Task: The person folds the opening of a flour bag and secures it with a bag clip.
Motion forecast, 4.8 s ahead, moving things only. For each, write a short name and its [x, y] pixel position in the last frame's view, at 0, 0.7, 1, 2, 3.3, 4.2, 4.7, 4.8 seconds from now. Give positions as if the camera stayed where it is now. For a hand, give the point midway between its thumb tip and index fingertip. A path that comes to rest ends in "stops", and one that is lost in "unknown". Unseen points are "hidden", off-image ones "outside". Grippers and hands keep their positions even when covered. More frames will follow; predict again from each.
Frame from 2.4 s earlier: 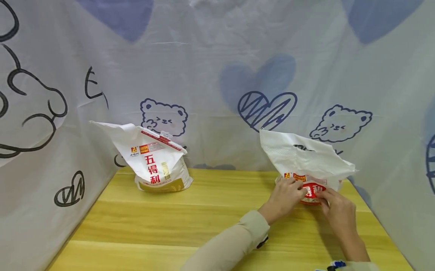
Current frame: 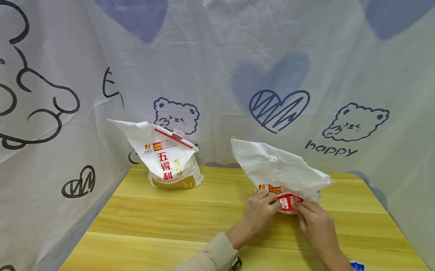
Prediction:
white flour bag with red oval logo: [283, 181] [269, 184] [262, 186] [246, 189] [244, 187] [245, 184] stops
left hand: [272, 200] [259, 204] [253, 205] [236, 208] [236, 206] [230, 201] [233, 187] [232, 183]
right hand: [289, 205] [276, 208] [272, 210] [258, 212] [255, 209] [254, 204] [263, 192] [266, 190]

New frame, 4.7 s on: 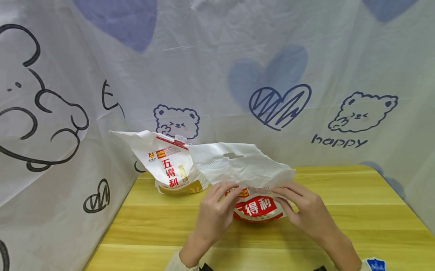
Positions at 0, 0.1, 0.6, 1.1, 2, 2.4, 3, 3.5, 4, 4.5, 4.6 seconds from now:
left hand: [238, 190] [237, 186] [237, 172] [238, 159] [239, 159] [232, 159] [238, 163] [231, 161] [228, 164] [221, 165] [221, 164]
right hand: [269, 193] [271, 191] [279, 183] [283, 172] [283, 174] [285, 176] [281, 180] [278, 179] [280, 177] stops

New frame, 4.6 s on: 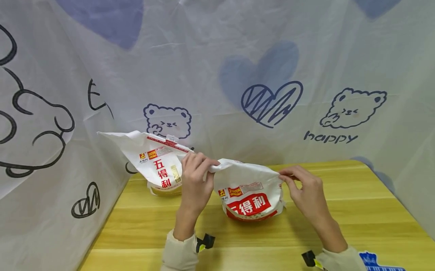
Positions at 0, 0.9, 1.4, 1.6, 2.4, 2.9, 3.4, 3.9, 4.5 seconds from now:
right hand: [276, 174] [280, 174] [288, 178] [291, 184] [301, 202] [303, 209] [312, 222] [324, 234] [333, 244]

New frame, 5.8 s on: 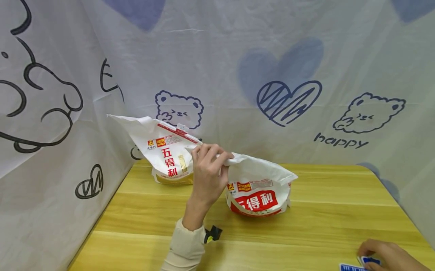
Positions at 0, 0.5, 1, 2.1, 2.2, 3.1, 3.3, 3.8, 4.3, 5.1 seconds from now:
blue and white bag clip: [367, 266] [365, 267] [361, 262] [351, 243] [352, 242] [353, 231] [353, 227] [359, 216] [361, 209] [366, 195]
right hand: [349, 255] [352, 255] [350, 252] [344, 233] [345, 231] [347, 222] [347, 219] [350, 209] [354, 202] [361, 189]

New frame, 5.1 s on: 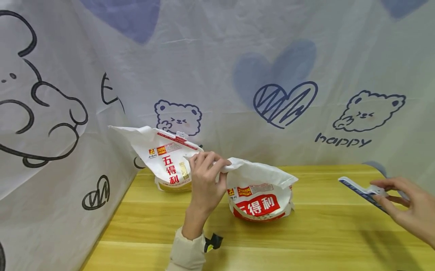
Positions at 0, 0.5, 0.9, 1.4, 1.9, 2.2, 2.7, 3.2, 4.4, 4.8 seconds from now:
blue and white bag clip: [365, 193] [364, 188] [364, 183] [369, 180] [369, 177] [366, 177] [360, 174] [355, 173] [351, 172] [345, 171]
right hand: [365, 188] [364, 183] [365, 177] [370, 174] [373, 172] [370, 171] [362, 172] [360, 172] [354, 171] [350, 172]

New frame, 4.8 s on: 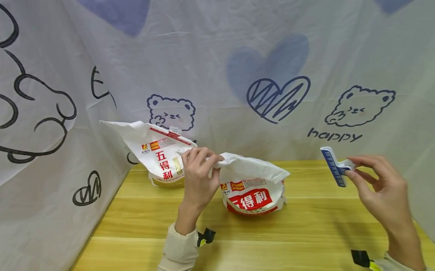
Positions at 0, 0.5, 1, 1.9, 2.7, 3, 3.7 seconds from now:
blue and white bag clip: [336, 166] [330, 166] [325, 167] [315, 169] [308, 166] [307, 165] [300, 162]
right hand: [340, 167] [334, 166] [329, 166] [319, 167] [312, 163] [312, 164] [305, 160]

